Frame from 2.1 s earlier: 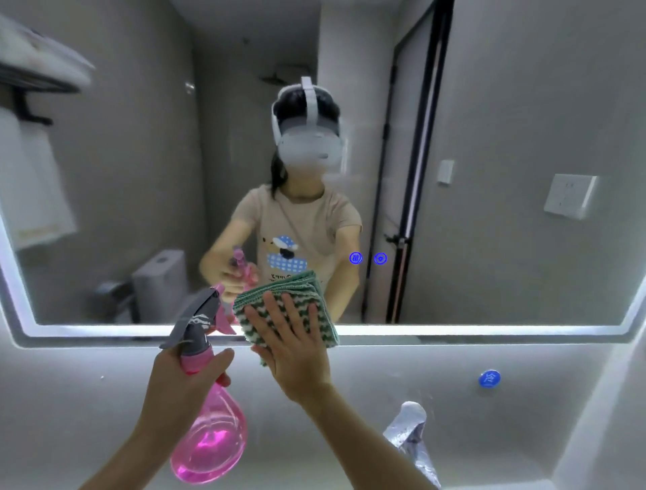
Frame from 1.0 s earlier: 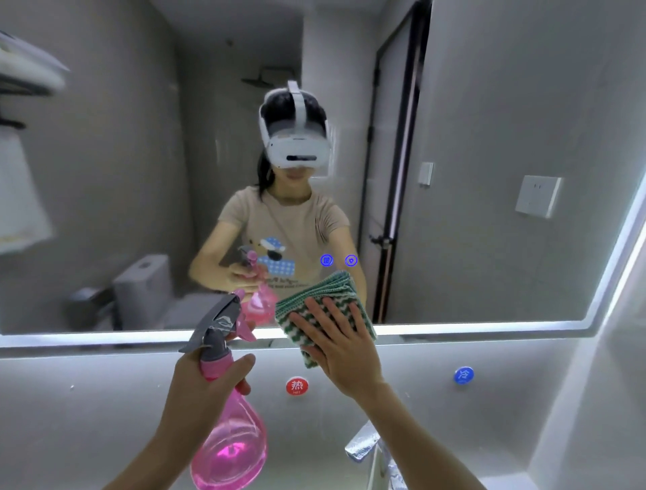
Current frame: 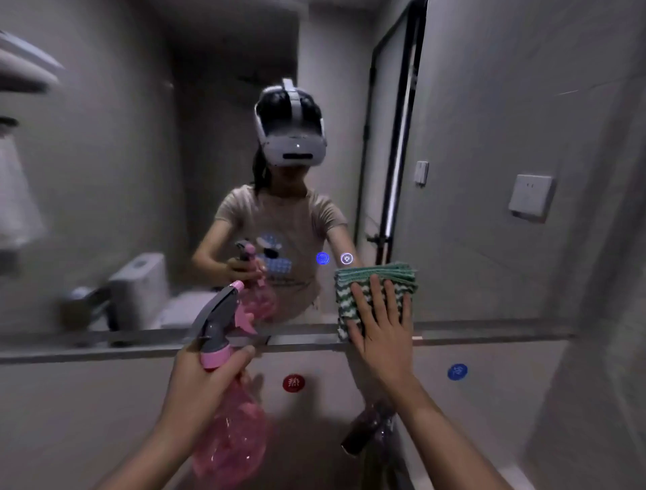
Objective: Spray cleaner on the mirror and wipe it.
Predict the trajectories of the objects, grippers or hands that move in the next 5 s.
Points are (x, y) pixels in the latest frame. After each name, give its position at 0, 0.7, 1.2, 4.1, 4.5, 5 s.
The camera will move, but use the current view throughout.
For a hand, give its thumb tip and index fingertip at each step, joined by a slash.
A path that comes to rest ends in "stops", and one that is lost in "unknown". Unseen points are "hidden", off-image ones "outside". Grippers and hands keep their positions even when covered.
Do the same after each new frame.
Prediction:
pink spray bottle: (225, 399) (249, 394) (296, 416) (557, 271) (490, 235) (406, 267)
green and white zigzag cloth: (376, 301) (412, 278) (444, 279) (523, 255) (573, 163) (430, 237)
left hand: (267, 347)/(252, 347) (275, 350)/(269, 359) (326, 366)/(319, 384) (590, 228)/(593, 214) (517, 191)/(526, 177) (420, 220)/(431, 210)
right hand: (353, 312)/(361, 279) (390, 281)/(415, 249) (419, 285)/(435, 249) (478, 264)/(520, 227) (544, 160)/(579, 124) (393, 251)/(421, 209)

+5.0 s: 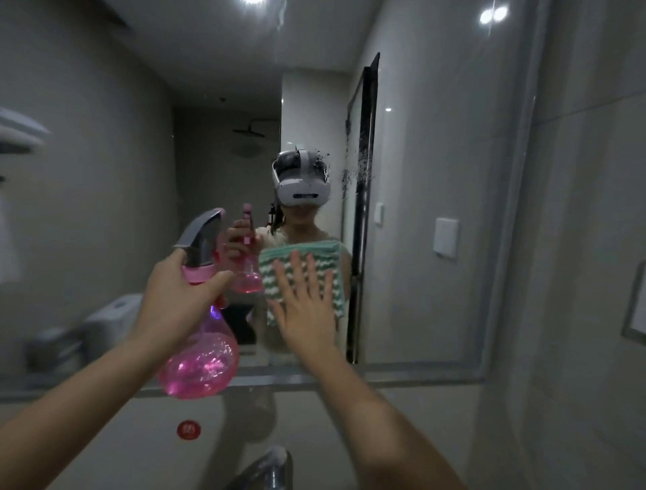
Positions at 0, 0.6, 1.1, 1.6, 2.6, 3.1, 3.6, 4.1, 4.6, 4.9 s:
pink spray bottle: (202, 313) (293, 375) (307, 437) (161, 460) (356, 440) (347, 417) (289, 402) (229, 388) (365, 373) (378, 377)
green and white zigzag cloth: (302, 281) (425, 314) (435, 347) (252, 363) (465, 360) (472, 284) (360, 286) (287, 282) (472, 271) (483, 276)
left hand: (233, 269)/(223, 262) (326, 339)/(318, 334) (326, 400)/(322, 411) (193, 414)/(177, 430) (377, 409)/(368, 418) (364, 389)/(360, 394) (308, 368)/(306, 377) (251, 350)/(244, 364) (383, 342)/(381, 342) (397, 346)/(390, 332)
right hand: (271, 295)/(285, 256) (400, 320)/(414, 286) (416, 341)/(447, 325) (228, 381)/(238, 344) (441, 358)/(460, 331) (450, 280)/(473, 258) (327, 286)/(352, 253) (264, 298)/(266, 262) (447, 272)/(462, 244) (456, 275)/(472, 246)

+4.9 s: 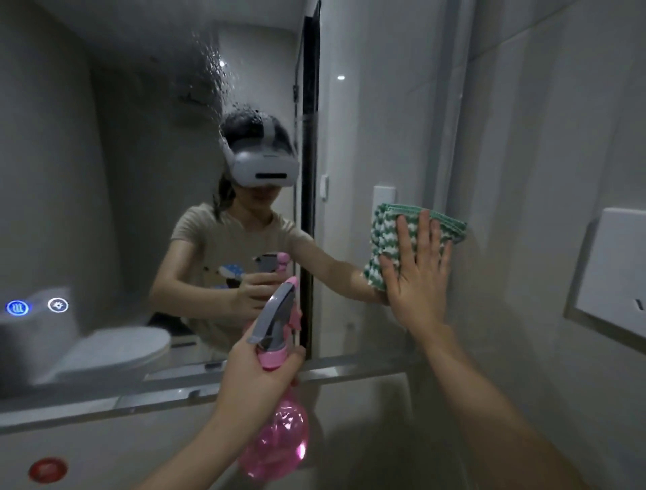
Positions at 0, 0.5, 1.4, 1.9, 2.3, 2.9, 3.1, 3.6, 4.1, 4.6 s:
pink spray bottle: (275, 388) (137, 363) (141, 278) (135, 260) outside outside (137, 123) (266, 148) (285, 189) (196, 148)
green and white zigzag cloth: (414, 250) (310, 181) (331, 135) (406, 132) (211, 65) (191, 25) (347, 47) (438, 89) (423, 178) (431, 44)
left hand: (303, 345)/(295, 327) (178, 312)/(164, 311) (184, 227)/(177, 240) (176, 211)/(170, 218) (16, 180)/outside (27, 81)/outside (180, 72)/(167, 41) (298, 102)/(289, 78) (316, 147)/(312, 137) (241, 107)/(230, 88)
right hand: (384, 250)/(402, 214) (264, 183)/(296, 139) (296, 142)/(304, 99) (371, 125)/(403, 91) (145, 55)/outside (145, 34)/outside (311, 47)/outside (414, 84)/(434, 45) (392, 174)/(420, 136) (395, 38)/outside

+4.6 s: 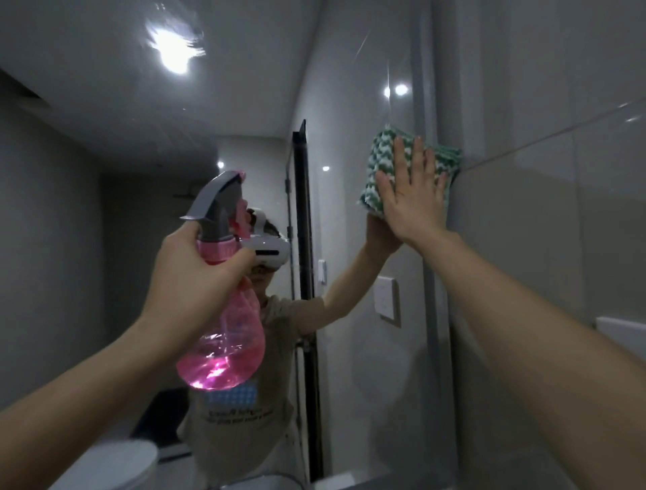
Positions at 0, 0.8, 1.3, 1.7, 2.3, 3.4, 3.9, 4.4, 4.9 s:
pink spray bottle: (220, 291) outside (128, 206) (200, 131) (283, 145) (179, 177) outside (130, 179) (172, 190)
green and white zigzag cloth: (410, 175) (108, 168) (312, 125) (400, 148) (325, 199) (318, 200) (164, 147) (307, 138) (390, 143)
left hand: (260, 251)/(250, 236) outside (171, 161)/(161, 141) (230, 92)/(229, 77) (316, 104)/(314, 90) (218, 135)/(215, 125) (55, 96)/(21, 71) (188, 130)/(166, 128) (210, 150)/(210, 137)
right hand: (380, 172)/(400, 137) (53, 186)/(51, 125) (276, 123)/(284, 77) (369, 139)/(388, 106) (280, 196)/(295, 153) (281, 195)/(294, 162) (115, 148)/(116, 87) (271, 139)/(278, 94) (361, 141)/(371, 102)

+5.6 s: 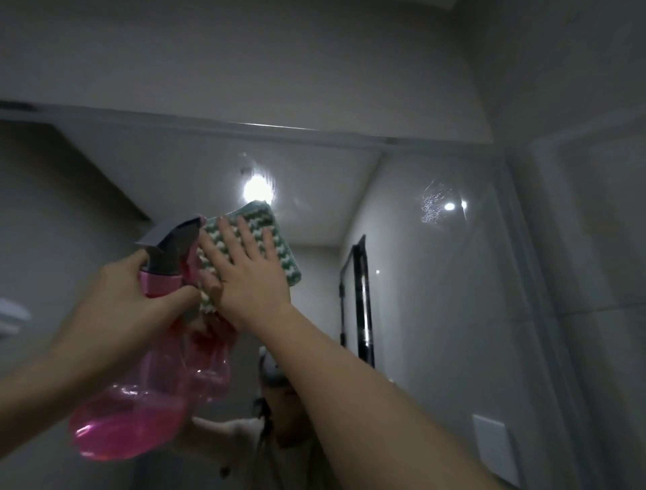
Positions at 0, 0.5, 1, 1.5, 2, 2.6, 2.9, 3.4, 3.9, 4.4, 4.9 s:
pink spray bottle: (151, 341) (293, 308) (338, 315) (206, 317) (294, 283) (359, 283) (344, 259) (325, 249) (383, 254) (270, 261) (247, 286)
green and white zigzag cloth: (245, 255) (392, 210) (488, 233) (288, 214) (395, 197) (502, 212) (444, 191) (354, 168) (489, 169) (359, 160) (311, 179)
left hand: (215, 297)/(194, 287) (327, 266)/(324, 261) (365, 278)/(359, 273) (244, 273)/(243, 267) (324, 247)/(326, 241) (389, 251)/(386, 240) (373, 228)/(365, 222) (350, 214)/(352, 206) (410, 222)/(410, 219) (300, 223)/(302, 212) (280, 247)/(277, 246)
right hand: (203, 267)/(201, 228) (363, 209)/(361, 178) (462, 223)/(475, 196) (251, 217)/(260, 180) (368, 192)/(366, 164) (476, 202)/(484, 176) (416, 181)/(427, 153) (328, 168)/(328, 138) (467, 161)/(475, 139) (332, 149)/(341, 123) (281, 181)/(278, 151)

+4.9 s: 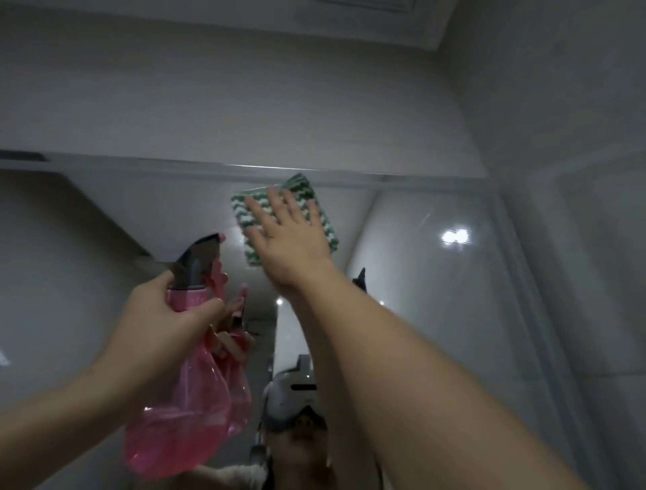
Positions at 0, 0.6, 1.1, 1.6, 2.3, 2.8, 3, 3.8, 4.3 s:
pink spray bottle: (184, 357) outside outside hidden hidden hidden hidden hidden hidden
green and white zigzag cloth: (284, 220) (525, 339) (568, 482) outside outside outside outside outside outside
left hand: (231, 305)/(225, 305) (440, 424)/(444, 408) outside outside outside unknown
right hand: (249, 224)/(248, 192) (489, 333)/(496, 293) (518, 474)/(532, 417) outside outside outside outside outside outside

